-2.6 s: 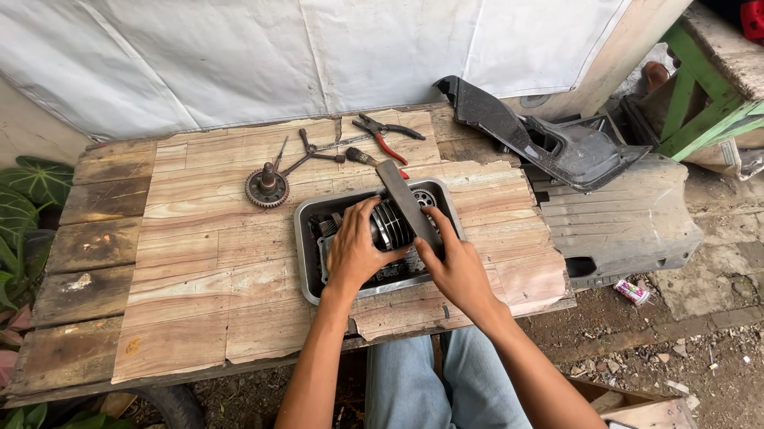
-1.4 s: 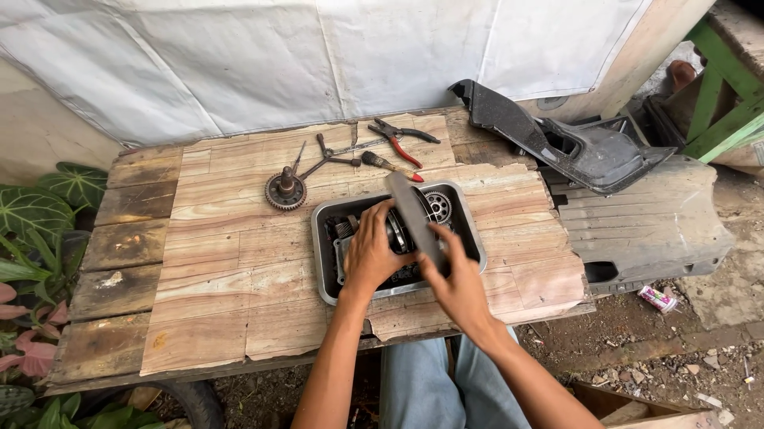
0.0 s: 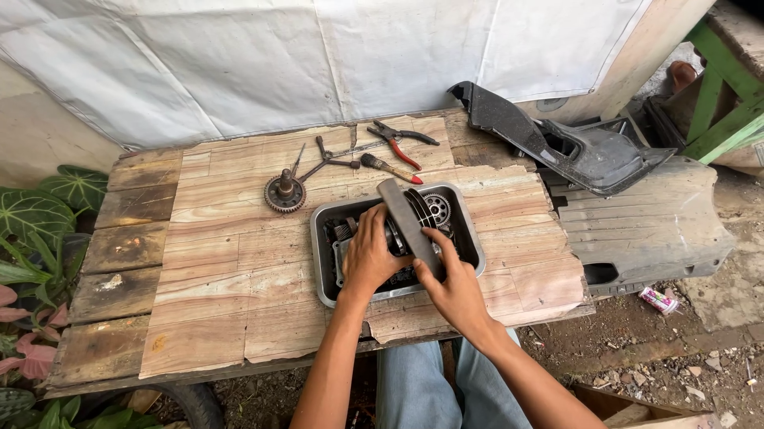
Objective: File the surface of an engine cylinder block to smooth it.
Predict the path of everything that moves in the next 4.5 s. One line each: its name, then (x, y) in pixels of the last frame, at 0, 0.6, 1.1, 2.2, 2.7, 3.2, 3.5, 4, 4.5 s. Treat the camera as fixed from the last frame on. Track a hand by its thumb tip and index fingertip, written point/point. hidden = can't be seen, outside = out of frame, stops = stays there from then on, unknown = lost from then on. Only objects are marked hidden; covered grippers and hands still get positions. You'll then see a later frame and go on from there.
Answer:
long grey abrasive filing stone: (411, 228) (413, 228) (430, 224) (431, 220) (425, 223) (423, 233) (422, 230) (419, 232) (430, 220)
right hand: (414, 263)/(421, 226) (414, 263)/(422, 226) (430, 259)/(438, 220) (429, 259)/(440, 222) (427, 263)/(436, 226) (424, 266)/(433, 232) (424, 264)/(433, 230) (423, 270)/(431, 232) (430, 255)/(441, 220)

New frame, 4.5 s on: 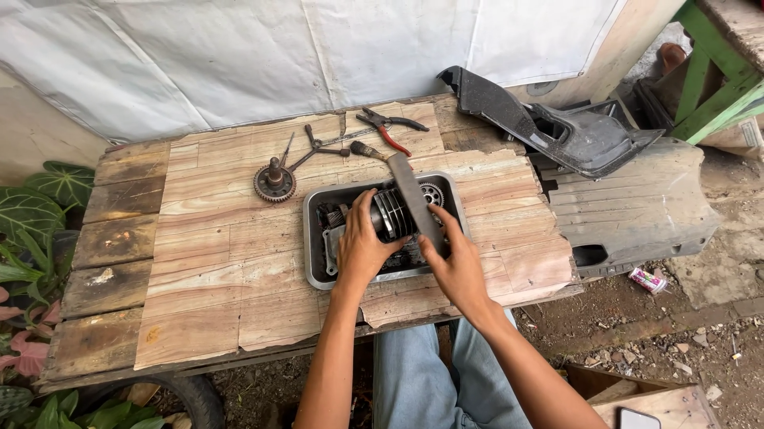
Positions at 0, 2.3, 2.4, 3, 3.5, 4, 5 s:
long grey abrasive filing stone: (417, 203) (397, 210) (412, 201) (411, 212) (437, 196) (435, 198) (389, 215)
black finned engine cylinder block: (395, 211) (413, 200) (413, 200) (390, 210) (400, 206) stops
right hand: (418, 238)/(428, 202) (406, 243)/(412, 209) (410, 241)/(416, 206) (416, 245)/(425, 212) (432, 236)/(442, 202) (430, 237)/(439, 204) (402, 248)/(408, 213)

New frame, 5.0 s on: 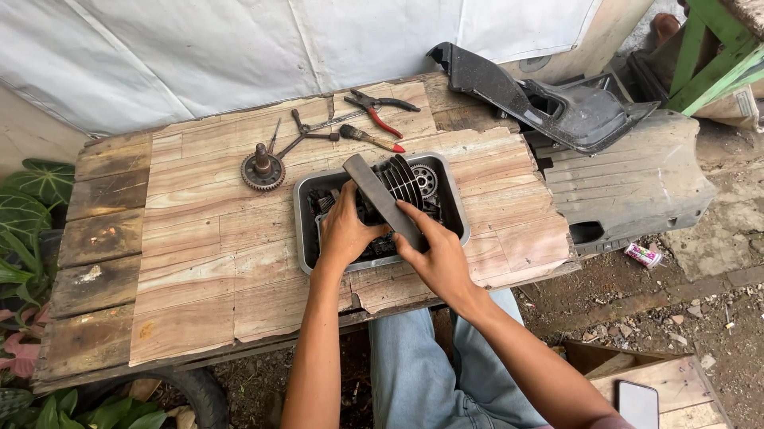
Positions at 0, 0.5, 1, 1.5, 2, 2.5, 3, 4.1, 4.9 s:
long grey abrasive filing stone: (382, 200) (443, 169) (422, 211) (421, 198) (427, 206) (422, 213) (402, 187) (396, 179) (407, 179)
left hand: (395, 225)/(364, 181) (413, 185)/(396, 156) (392, 137)/(406, 141) (385, 141)/(390, 143) (387, 145)/(390, 144) (377, 143)/(383, 136) (347, 161)/(354, 154) (349, 167)/(362, 167) (370, 172)/(380, 178)
right hand: (396, 233)/(401, 197) (427, 217)/(439, 181) (419, 243)/(435, 215) (423, 236)/(438, 208) (429, 243)/(443, 215) (422, 246)/(436, 215) (403, 229)/(413, 196) (399, 220)/(408, 188) (411, 221)/(421, 185)

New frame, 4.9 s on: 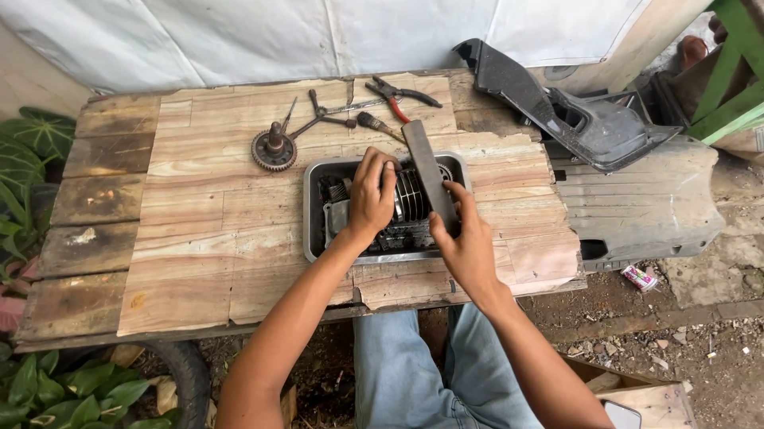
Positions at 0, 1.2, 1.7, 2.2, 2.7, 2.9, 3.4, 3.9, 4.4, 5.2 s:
long grey abrasive filing stone: (430, 174) (442, 176) (430, 180) (424, 180) (431, 166) (418, 173) (442, 171) (429, 181) (433, 180) (413, 183)
black finned engine cylinder block: (408, 195) (412, 189) (407, 188) (402, 188) (406, 187) (405, 183) (410, 188) (407, 186) (408, 186) (410, 179)
left hand: (389, 161)/(398, 169) (386, 158)/(395, 167) (384, 157)/(395, 167) (379, 154)/(394, 164) (380, 155)/(395, 165) (382, 155)/(396, 165) (382, 156)/(396, 164) (382, 156)/(397, 164) (377, 164)/(377, 169) (376, 166)/(374, 171)
right hand: (430, 218)/(444, 182) (439, 216)/(451, 183) (425, 219)/(442, 186) (419, 218)/(437, 185) (423, 207)/(441, 173) (421, 211)/(437, 177) (427, 215)/(442, 182) (427, 223)/(442, 189) (425, 220)/(440, 189) (413, 221)/(425, 188)

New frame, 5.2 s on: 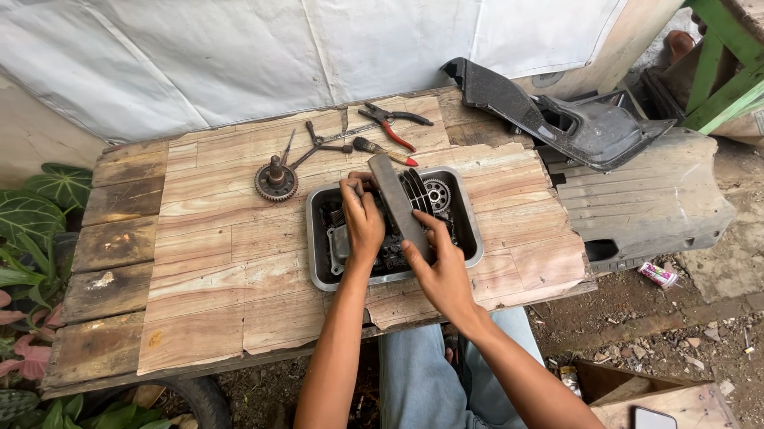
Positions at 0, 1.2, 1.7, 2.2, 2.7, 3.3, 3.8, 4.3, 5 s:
long grey abrasive filing stone: (400, 206) (406, 200) (396, 203) (412, 196) (420, 191) (402, 208) (422, 190) (419, 187) (405, 192)
left hand: (366, 193)/(364, 198) (366, 194)/(363, 196) (367, 195)/(363, 196) (367, 196)/(362, 196) (368, 195)/(363, 197) (372, 192)/(373, 189) (374, 191)/(386, 191) stops
right hand: (403, 242)/(412, 210) (406, 238)/(417, 206) (403, 238)/(413, 207) (413, 231)/(425, 201) (419, 230)/(430, 201) (411, 242)/(420, 211) (421, 227)/(431, 196) (416, 223)/(427, 193) (407, 229)/(417, 197)

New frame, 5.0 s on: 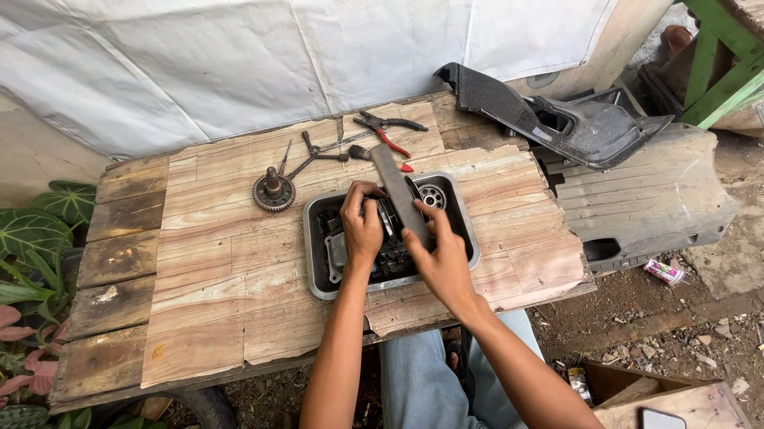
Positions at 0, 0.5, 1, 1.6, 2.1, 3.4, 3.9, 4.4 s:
long grey abrasive filing stone: (401, 197) (414, 183) (405, 191) (393, 203) (410, 203) (392, 211) stops
right hand: (404, 234)/(413, 201) (406, 219)/(419, 190) (403, 227)/(414, 196) (397, 240)/(407, 207) (409, 241)/(420, 210) (396, 247)/(404, 214) (400, 243)/(408, 212) (396, 250)/(404, 216)

